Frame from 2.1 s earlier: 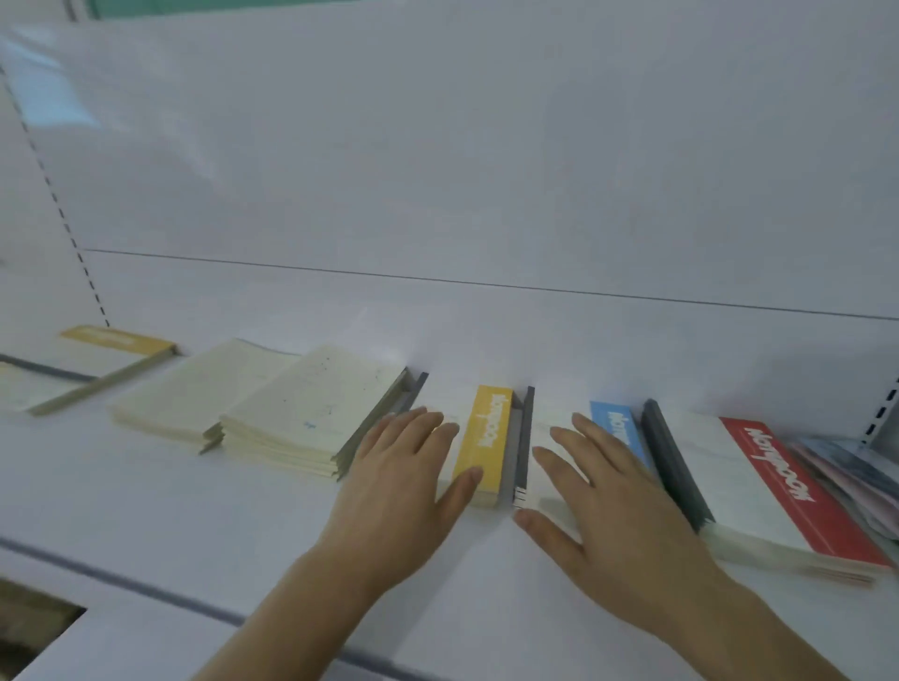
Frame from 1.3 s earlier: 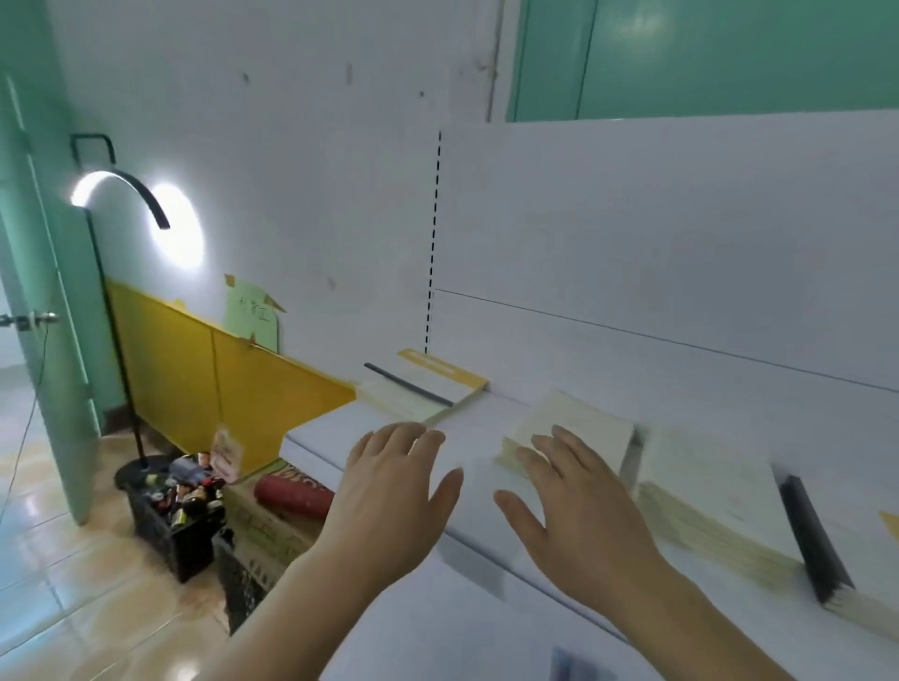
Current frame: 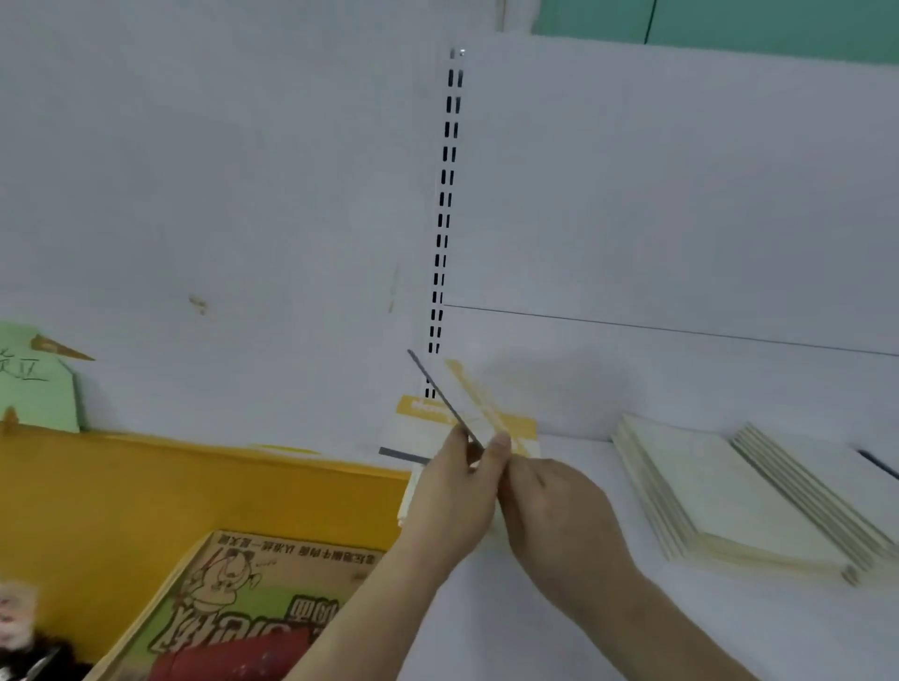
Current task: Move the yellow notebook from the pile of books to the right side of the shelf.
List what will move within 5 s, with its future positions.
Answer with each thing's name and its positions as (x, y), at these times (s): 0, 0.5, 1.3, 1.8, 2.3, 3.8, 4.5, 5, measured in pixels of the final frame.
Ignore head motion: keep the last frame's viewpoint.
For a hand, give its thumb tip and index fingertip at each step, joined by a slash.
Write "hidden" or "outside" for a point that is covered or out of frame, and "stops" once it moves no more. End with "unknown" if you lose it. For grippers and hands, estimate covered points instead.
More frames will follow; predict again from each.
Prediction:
yellow and white notebook: (458, 399) (417, 430) (424, 349) hidden hidden hidden hidden hidden
yellow and white notebook: (426, 431) (501, 444) (487, 393) (544, 430) (855, 495) outside outside outside
left hand: (499, 426)/(497, 427) (373, 423)/(383, 407) (452, 389)/(471, 394) (484, 405)/(503, 426) (791, 514)/(791, 514) outside outside outside
right hand: (508, 481)/(500, 480) (489, 466)/(500, 457) (469, 483)/(470, 441) (602, 475)/(632, 418) outside outside outside outside

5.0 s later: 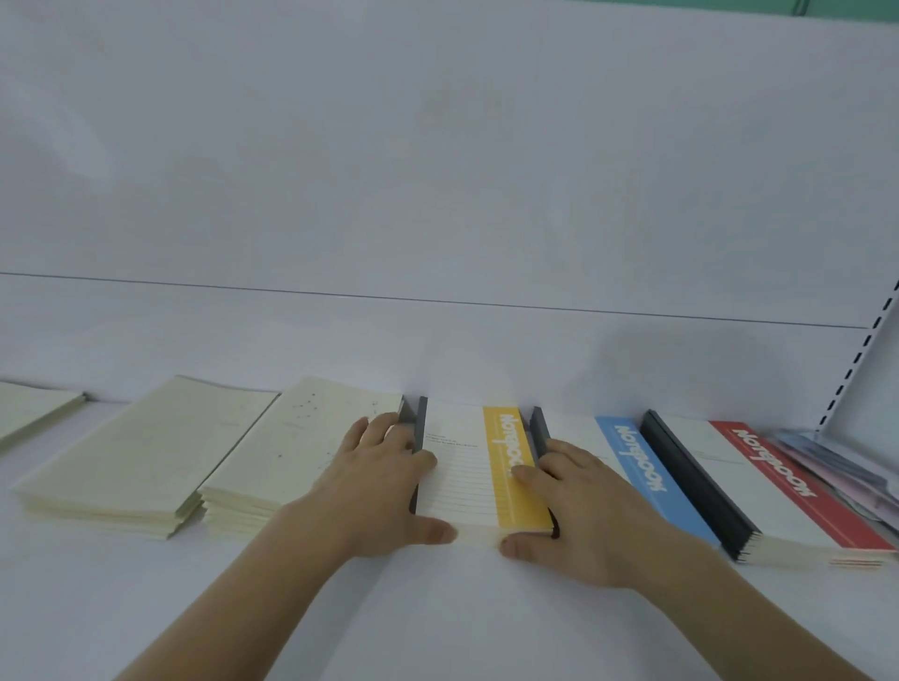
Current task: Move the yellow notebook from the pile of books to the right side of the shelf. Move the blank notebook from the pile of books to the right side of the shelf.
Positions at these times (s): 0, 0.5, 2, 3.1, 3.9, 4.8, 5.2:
cream blank notebook: (28, 409) (28, 409) (23, 442) outside outside hidden hidden
cream blank notebook: hidden hidden hidden outside outside (82, 427) (122, 434)
left hand: (456, 526)/(435, 460) (364, 487)/(348, 458) outside outside outside (69, 407)/(58, 419) (102, 413)/(69, 436)
right hand: (500, 543)/(510, 464) (398, 526)/(416, 456) outside outside outside (120, 444)/(176, 405) (155, 443)/(221, 435)

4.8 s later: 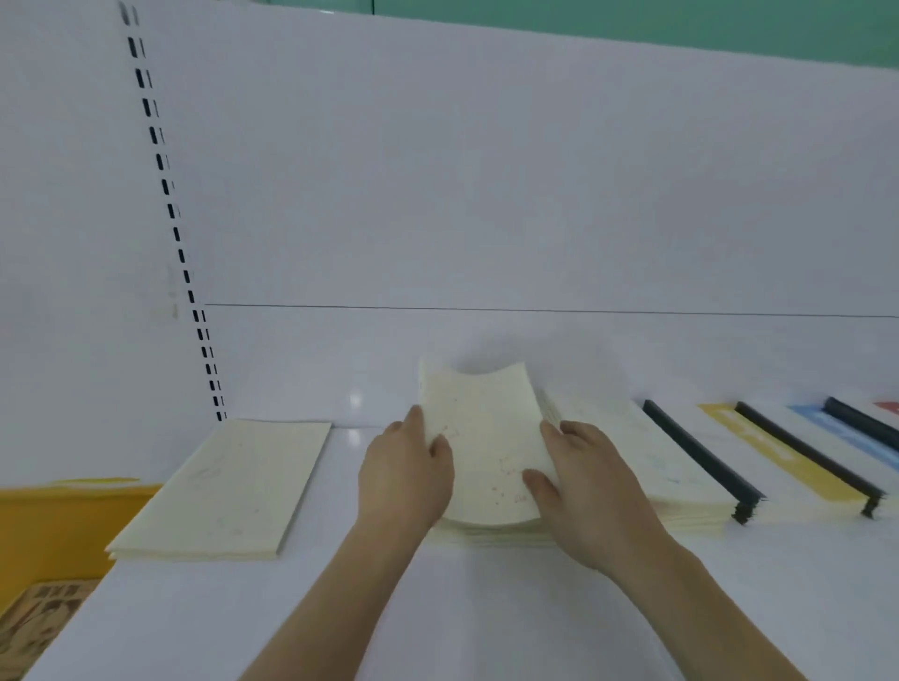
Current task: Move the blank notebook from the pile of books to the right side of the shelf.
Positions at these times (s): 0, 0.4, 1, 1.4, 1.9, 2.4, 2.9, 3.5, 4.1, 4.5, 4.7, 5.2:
cream blank notebook: (228, 486) (228, 486) (228, 486) (228, 486) (218, 468) (105, 455) (74, 452) (109, 410) hidden hidden hidden hidden
cream blank notebook with blue specks: hidden hidden hidden hidden hidden (252, 474) (260, 484) (215, 449) (423, 447) (496, 448) stops
left hand: (434, 431)/(427, 443) (436, 435)/(431, 458) (379, 424)/(379, 425) (203, 480)/(164, 492) (164, 474)/(162, 459) (42, 482)/(53, 453) (11, 483)/(18, 453) (92, 462)/(118, 447) (366, 446)/(368, 453) (450, 436)/(432, 454) (476, 437)/(434, 408) (475, 508)/(450, 419)
right hand: (528, 459)/(540, 421) (533, 457)/(541, 446) (480, 462)/(487, 442) (280, 508)/(311, 484) (267, 521)/(284, 477) (227, 502)/(288, 510) (299, 465)/(309, 468) (271, 475)/(294, 463) (467, 488)/(482, 414) (531, 455)/(542, 438) (527, 465)/(552, 478) (533, 525)/(554, 482)

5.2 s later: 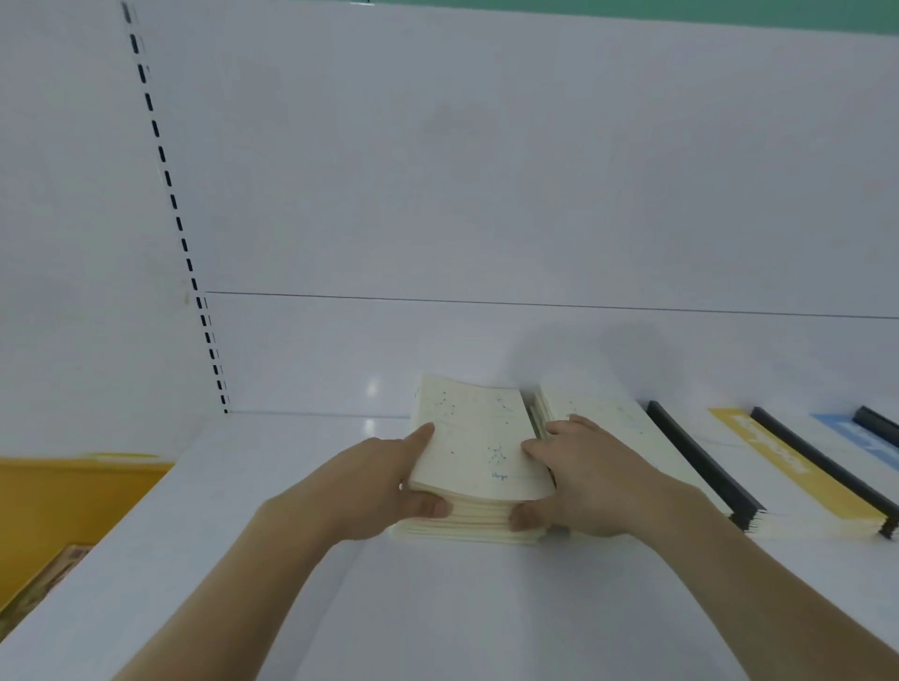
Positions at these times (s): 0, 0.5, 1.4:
left hand: (447, 501)/(433, 411) (434, 511)/(428, 414) (440, 521)/(428, 415)
right hand: (504, 522)/(536, 481) (507, 535)/(512, 448) (494, 539)/(512, 441)

